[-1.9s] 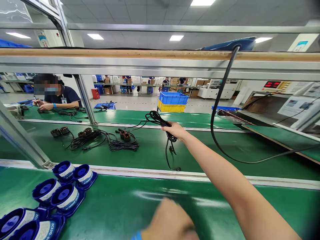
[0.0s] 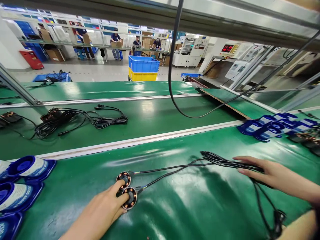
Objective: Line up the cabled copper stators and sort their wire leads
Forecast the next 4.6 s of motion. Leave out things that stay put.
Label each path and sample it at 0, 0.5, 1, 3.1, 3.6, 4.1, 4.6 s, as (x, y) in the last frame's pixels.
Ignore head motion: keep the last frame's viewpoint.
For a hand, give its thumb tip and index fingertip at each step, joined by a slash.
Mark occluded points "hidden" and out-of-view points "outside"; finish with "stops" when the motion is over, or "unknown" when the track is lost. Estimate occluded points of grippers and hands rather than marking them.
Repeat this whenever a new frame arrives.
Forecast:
copper stator with black cable: (123, 180) (124, 180) (118, 188) stops
copper stator with black cable: (47, 117) (47, 117) (47, 117) (130, 160) (127, 173) (129, 183) (129, 183)
copper stator with black cable: (54, 113) (54, 113) (54, 113) (134, 150) (128, 160) (127, 167) (127, 167)
right hand: (241, 170)/(236, 158) (162, 152)/(158, 145) (121, 126)/(121, 117) (248, 152)/(241, 135) (215, 158)/(212, 159) (183, 147)/(182, 141) (118, 116)/(111, 113)

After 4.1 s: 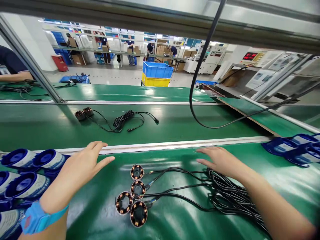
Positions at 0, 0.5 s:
left hand: (111, 155)/(105, 145) (100, 132)/(95, 121)
right hand: (197, 159)/(196, 152) (130, 118)/(124, 115)

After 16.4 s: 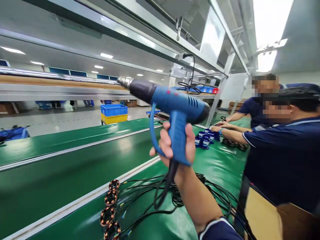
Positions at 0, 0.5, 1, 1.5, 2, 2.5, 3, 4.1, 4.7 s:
copper stator with black cable: (113, 232) (113, 232) outside outside outside outside stops
copper stator with black cable: (107, 216) (107, 216) (107, 216) (107, 216) (107, 216) (113, 230) outside outside outside
copper stator with black cable: (111, 199) (111, 199) (111, 199) (111, 199) (111, 199) (111, 199) (111, 199) (116, 226) (116, 228)
blue heat gun: (171, 105) (123, 79) hidden hidden hidden hidden hidden hidden hidden
right hand: (185, 119)/(166, 126) (142, 85)/(136, 87) (137, 218)/(133, 225) outside outside (130, 239)/outside (123, 238)/outside (126, 221)/(128, 233) (123, 210)/(125, 222)

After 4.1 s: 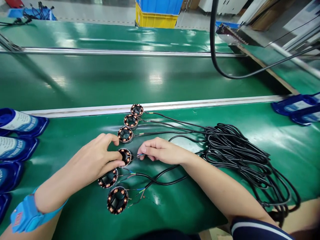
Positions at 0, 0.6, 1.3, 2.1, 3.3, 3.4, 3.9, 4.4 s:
copper stator with black cable: (125, 135) (125, 135) (125, 135) (124, 142) (121, 144) stops
copper stator with black cable: (131, 121) (131, 121) (131, 121) (131, 121) (130, 127) (130, 129) (127, 132) (127, 132)
copper stator with black cable: (137, 110) (137, 110) (137, 110) (137, 110) (137, 110) (137, 110) (137, 109) (134, 116)
left hand: (122, 161)/(119, 161) (125, 164)/(120, 165) (124, 142)/(125, 139) (123, 150)/(122, 146) (129, 132)/(129, 131) (128, 134)/(128, 133) (135, 113)/(135, 113) (131, 120)/(131, 120)
right hand: (139, 150)/(139, 158) (138, 144)/(138, 149) (137, 129)/(136, 140) (138, 137)/(139, 141) (145, 122)/(143, 126) (145, 124)/(143, 128) (146, 107)/(145, 114) (147, 112)/(146, 115)

